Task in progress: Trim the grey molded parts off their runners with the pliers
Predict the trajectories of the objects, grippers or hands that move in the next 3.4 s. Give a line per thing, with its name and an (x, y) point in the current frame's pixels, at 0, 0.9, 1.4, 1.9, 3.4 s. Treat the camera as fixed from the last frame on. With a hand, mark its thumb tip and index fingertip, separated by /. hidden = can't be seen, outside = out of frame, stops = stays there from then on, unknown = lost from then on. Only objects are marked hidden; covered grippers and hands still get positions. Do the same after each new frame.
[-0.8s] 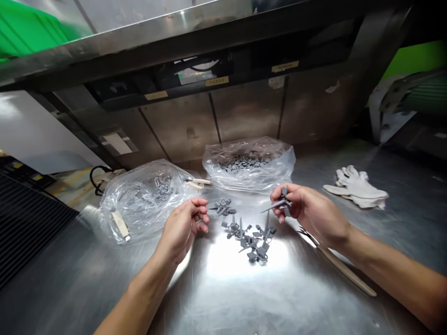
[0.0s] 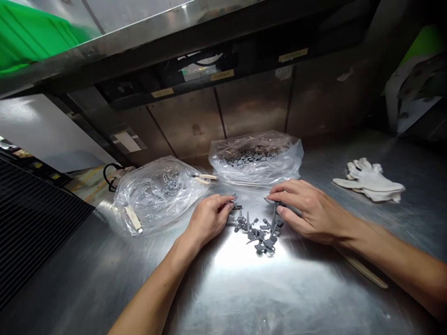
grey plastic runner with molded parts: (234, 207) (266, 219) (265, 220) (271, 207) (274, 210)
left hand: (232, 206)/(238, 200) (253, 227)/(262, 214) (259, 232)/(252, 225) (237, 225)/(242, 204) (246, 241)/(250, 205)
right hand: (280, 206)/(268, 200) (262, 226)/(256, 220) (267, 224)/(261, 219) (271, 210)/(267, 205) (273, 213)/(267, 208)

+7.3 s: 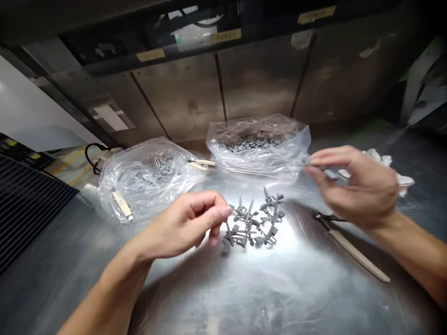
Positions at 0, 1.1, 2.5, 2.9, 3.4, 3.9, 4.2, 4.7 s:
grey plastic runner with molded parts: (309, 164) (312, 173) (292, 189) (292, 189) (292, 189) (292, 189) (292, 189) hidden
grey plastic runner with molded parts: hidden hidden (258, 210) (263, 214) (266, 223) (267, 222) (307, 168) (293, 177)
left hand: (238, 212)/(228, 230) (242, 207)/(241, 220) (260, 216)/(257, 227) (262, 220)/(255, 237) (266, 227)/(267, 243) (270, 232)/(264, 245) (282, 262)/(267, 269) (245, 219)/(248, 222)
right hand: (299, 181)/(297, 174) (308, 178)/(297, 168) (272, 210)/(265, 214) (272, 222)/(268, 229) (273, 226)/(272, 232) (276, 225)/(274, 235) (303, 176)/(297, 185) (276, 210)/(265, 206)

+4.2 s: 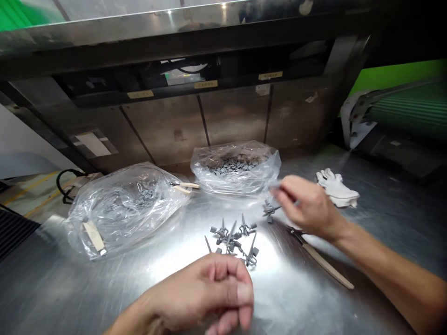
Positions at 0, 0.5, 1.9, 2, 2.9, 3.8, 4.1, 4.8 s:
grey plastic runner with molded parts: (275, 191) (266, 198) hidden hidden hidden hidden hidden hidden
grey plastic runner with molded parts: (246, 228) (242, 229) (240, 263) (240, 261) (248, 246) hidden hidden hidden
grey plastic runner with molded parts: hidden hidden hidden hidden hidden (244, 238) (243, 235) (236, 231)
left hand: (257, 283)/(246, 294) (225, 243)/(228, 246) (239, 250)/(236, 270) (239, 251)/(236, 271) (244, 258)/(237, 268) (247, 258)/(237, 259) (246, 256)/(239, 258) (235, 244)/(220, 254)
right hand: (272, 197)/(270, 206) (255, 230)/(245, 228) (259, 255)/(254, 258) (258, 253)/(254, 257) (254, 242)/(250, 243) (257, 240)/(250, 241) (257, 236)/(247, 234) (255, 223)/(243, 227)

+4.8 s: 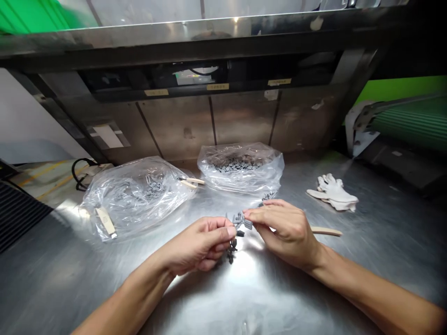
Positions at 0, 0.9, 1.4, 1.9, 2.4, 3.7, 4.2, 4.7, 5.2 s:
grey plastic runner with molded parts: (240, 221) (239, 231) (239, 223) (239, 216) (238, 209) stops
grey plastic runner with molded parts: hidden hidden hidden hidden (246, 226) (247, 224) (290, 169) (265, 196) hidden
grey plastic runner with molded parts: hidden hidden hidden hidden hidden hidden hidden (232, 249) (245, 225)
left hand: (241, 231)/(225, 240) (226, 231)/(230, 232) unknown
right hand: (259, 215)/(248, 218) (231, 232)/(229, 235) unknown

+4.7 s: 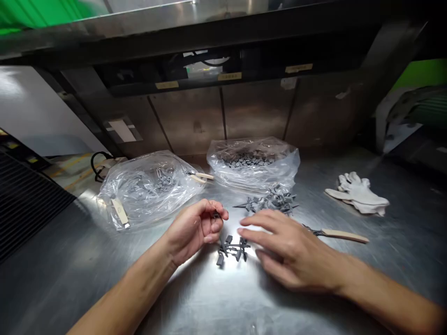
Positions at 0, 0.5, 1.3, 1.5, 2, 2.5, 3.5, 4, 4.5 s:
grey plastic runner with molded parts: (241, 248) (255, 224) (259, 235) (297, 175) (274, 197) hidden hidden hidden hidden
grey plastic runner with molded parts: (223, 252) (223, 252) (223, 252) (223, 252) (223, 252) (223, 252) (246, 228) hidden hidden
handful of small grey molded parts: (216, 216) hidden hidden hidden (229, 226) (208, 208) hidden hidden hidden
left hand: (218, 210)/(220, 211) (231, 228)/(237, 228) (254, 231)/(244, 251) (244, 223)/(234, 240) (237, 217)/(241, 222) (212, 201)/(213, 202) (251, 225)/(255, 236) unknown
right hand: (263, 245)/(242, 232) (256, 227)/(253, 225) (264, 232)/(260, 235) (293, 182)/(289, 182) (277, 200)/(274, 200) (249, 248)/(238, 234) (247, 227)/(244, 219) unknown

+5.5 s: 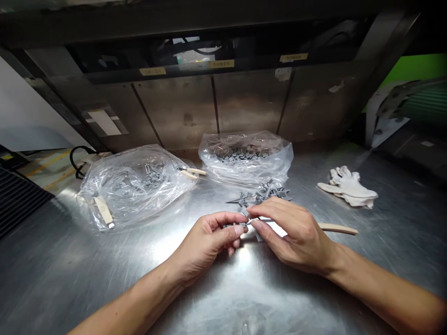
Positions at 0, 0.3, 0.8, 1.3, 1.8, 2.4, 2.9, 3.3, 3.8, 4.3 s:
grey plastic runner with molded parts: (251, 223) (252, 224) (251, 228) (251, 225) (252, 221) (249, 219) (260, 205) (267, 205) (260, 215) (259, 213)
handful of small grey molded parts: hidden hidden hidden hidden hidden hidden hidden (217, 230) (225, 235) (227, 246)
left hand: (249, 227)/(249, 224) (249, 230)/(248, 225) (251, 231)/(250, 234) (244, 228)/(251, 224) (242, 227)/(249, 228) (246, 220)/(243, 249) (249, 227)/(247, 247) (227, 211)/(233, 220) (229, 223)/(242, 224) (229, 219)/(250, 230)
right hand: (257, 223)/(246, 216) (258, 225)/(247, 216) (258, 228)/(246, 219) (259, 221)/(247, 213) (258, 224)/(251, 215) (260, 227)/(249, 219) (267, 202)/(256, 194) (263, 194)/(257, 183) (258, 205)/(248, 196) (258, 206)/(250, 197)

